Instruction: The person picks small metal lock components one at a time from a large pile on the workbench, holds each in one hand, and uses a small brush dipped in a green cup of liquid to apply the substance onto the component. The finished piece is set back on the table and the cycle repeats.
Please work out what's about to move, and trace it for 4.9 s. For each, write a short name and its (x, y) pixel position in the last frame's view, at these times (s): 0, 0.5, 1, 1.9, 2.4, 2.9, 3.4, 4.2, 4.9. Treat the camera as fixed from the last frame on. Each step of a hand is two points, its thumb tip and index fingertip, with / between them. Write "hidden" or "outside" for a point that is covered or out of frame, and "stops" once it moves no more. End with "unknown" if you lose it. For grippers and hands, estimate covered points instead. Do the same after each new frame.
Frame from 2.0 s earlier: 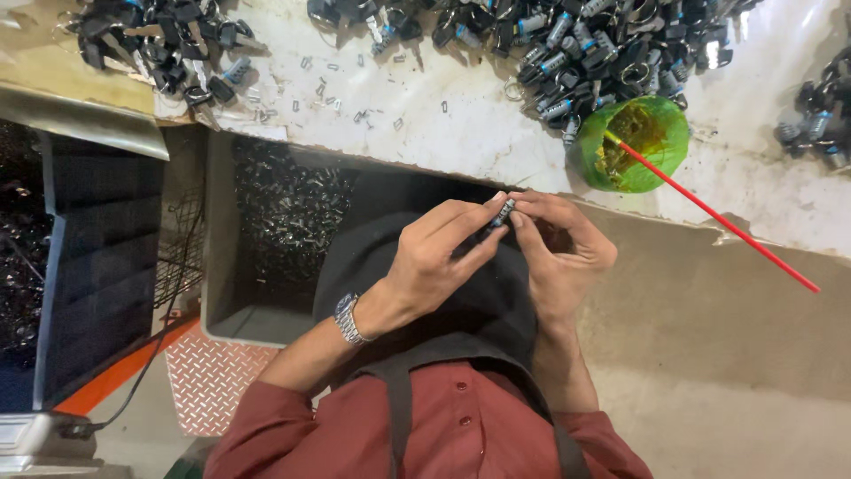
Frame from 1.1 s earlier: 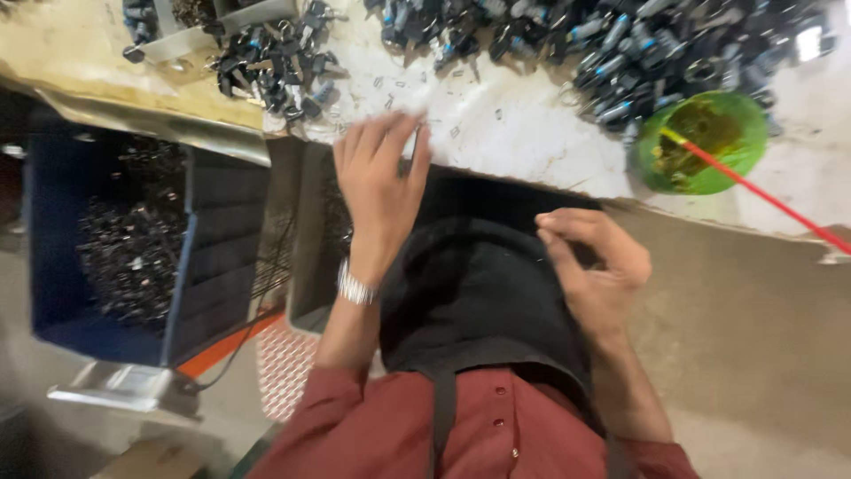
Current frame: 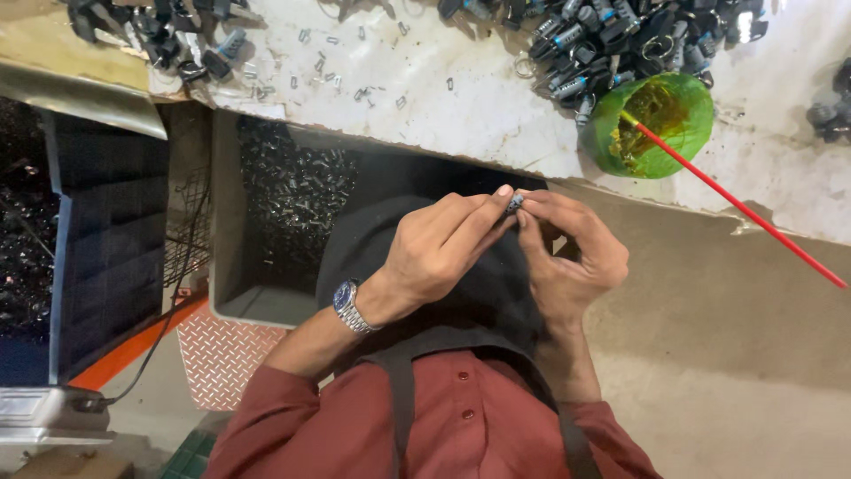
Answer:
red-handled brush: (734, 200) (734, 200) (804, 251) (658, 237) (720, 202) (727, 203) (727, 203) (727, 203) (766, 232)
lock cylinder with keys: (513, 202) (520, 212) (516, 192) (527, 191) hidden hidden hidden hidden hidden
lock cylinder with keys: hidden hidden hidden hidden hidden (427, 9) (300, 112) (518, 190) (527, 187)
left hand: (506, 216)/(506, 184) (512, 225)/(513, 195) (502, 207)/(519, 172) (527, 210)/(528, 176) (402, 154)/(407, 124) (450, 26)/outside (298, 124)/(316, 87) (497, 213)/(504, 187) (522, 202)/(529, 169)
right hand: (526, 207)/(537, 204) (533, 214)/(546, 211) (766, 237)/(738, 213) (724, 258)/(686, 240) (710, 196)/(694, 183) (504, 203)/(505, 188) (407, 165)/(391, 134) (524, 201)/(538, 195) (773, 229)/(734, 208)

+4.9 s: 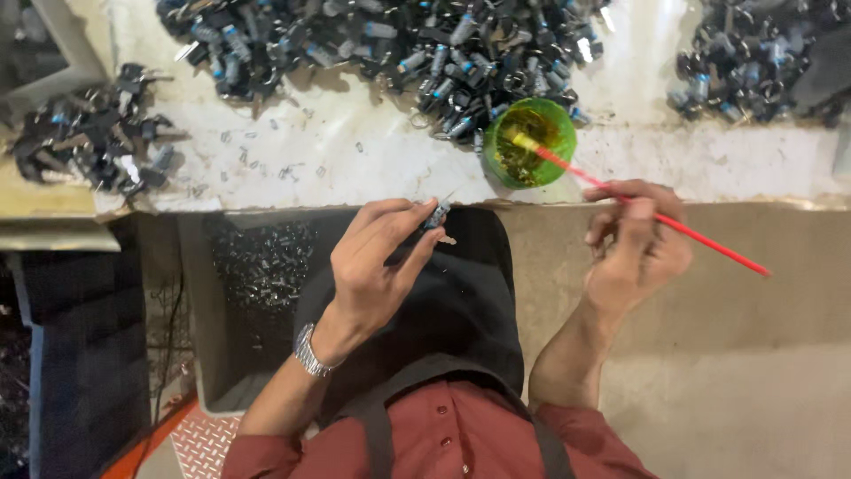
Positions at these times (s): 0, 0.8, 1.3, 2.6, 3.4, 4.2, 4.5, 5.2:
red-handled brush: (641, 205) (571, 230) (581, 180) (608, 191) (608, 191) (608, 191) (608, 191) (560, 228)
lock cylinder with keys: hidden hidden hidden (315, 180) (433, 229) (444, 237) (431, 231) (437, 221)
left hand: (438, 231)/(430, 201) (449, 229)/(435, 204) (303, 228)/(286, 211) (304, 187)/(315, 158) (428, 248)/(416, 220) (437, 254)/(427, 225) (429, 249)/(419, 222) (436, 239)/(421, 211)
right hand: (649, 201)/(620, 192) (628, 237)/(597, 233) (623, 188)/(606, 183) (390, 210)/(386, 204) (450, 226)/(458, 219) (464, 238)/(481, 231) (586, 197)/(602, 186) (608, 239)/(584, 227)

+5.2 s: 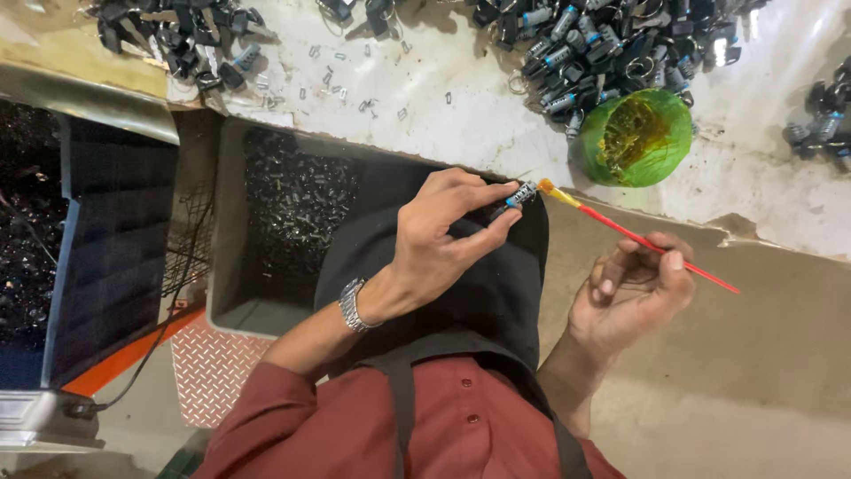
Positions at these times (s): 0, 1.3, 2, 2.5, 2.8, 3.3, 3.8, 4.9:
red-handled brush: (640, 238) (644, 160) stops
lock cylinder with keys: hidden (375, 6) (285, 102) (333, 119) (359, 145) (473, 171) (462, 201) (483, 225)
left hand: (510, 216)/(508, 183) (395, 24)/outside (277, 114)/(264, 100) (328, 127)/(339, 144) (370, 144)/(360, 144) (467, 221)/(467, 193) (465, 210)/(462, 191) (464, 205)/(489, 216)
right hand: (681, 263)/(657, 244) (601, 215)/(592, 217) (376, 164)/(363, 95) (393, 158)/(387, 134) (470, 164)/(467, 150) (493, 168)/(488, 157) (497, 200)/(500, 191) (502, 221)/(514, 218)

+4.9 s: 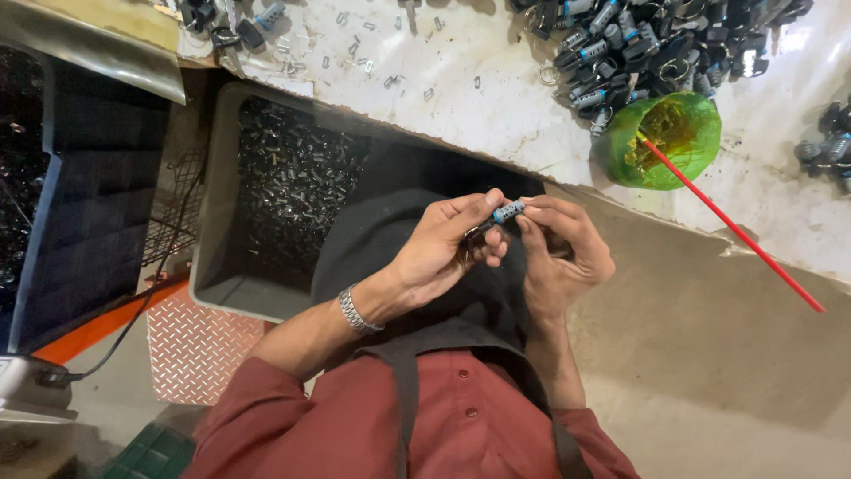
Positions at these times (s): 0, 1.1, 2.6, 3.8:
red-handled brush: (731, 224) (784, 252) (744, 224) (744, 224)
left hand: (486, 194)/(509, 207) (489, 186)/(508, 199) outside (397, 22)/outside
right hand: (521, 212)/(535, 210) (803, 246)/(760, 232) (564, 227)/(563, 221) (496, 201)/(496, 189)

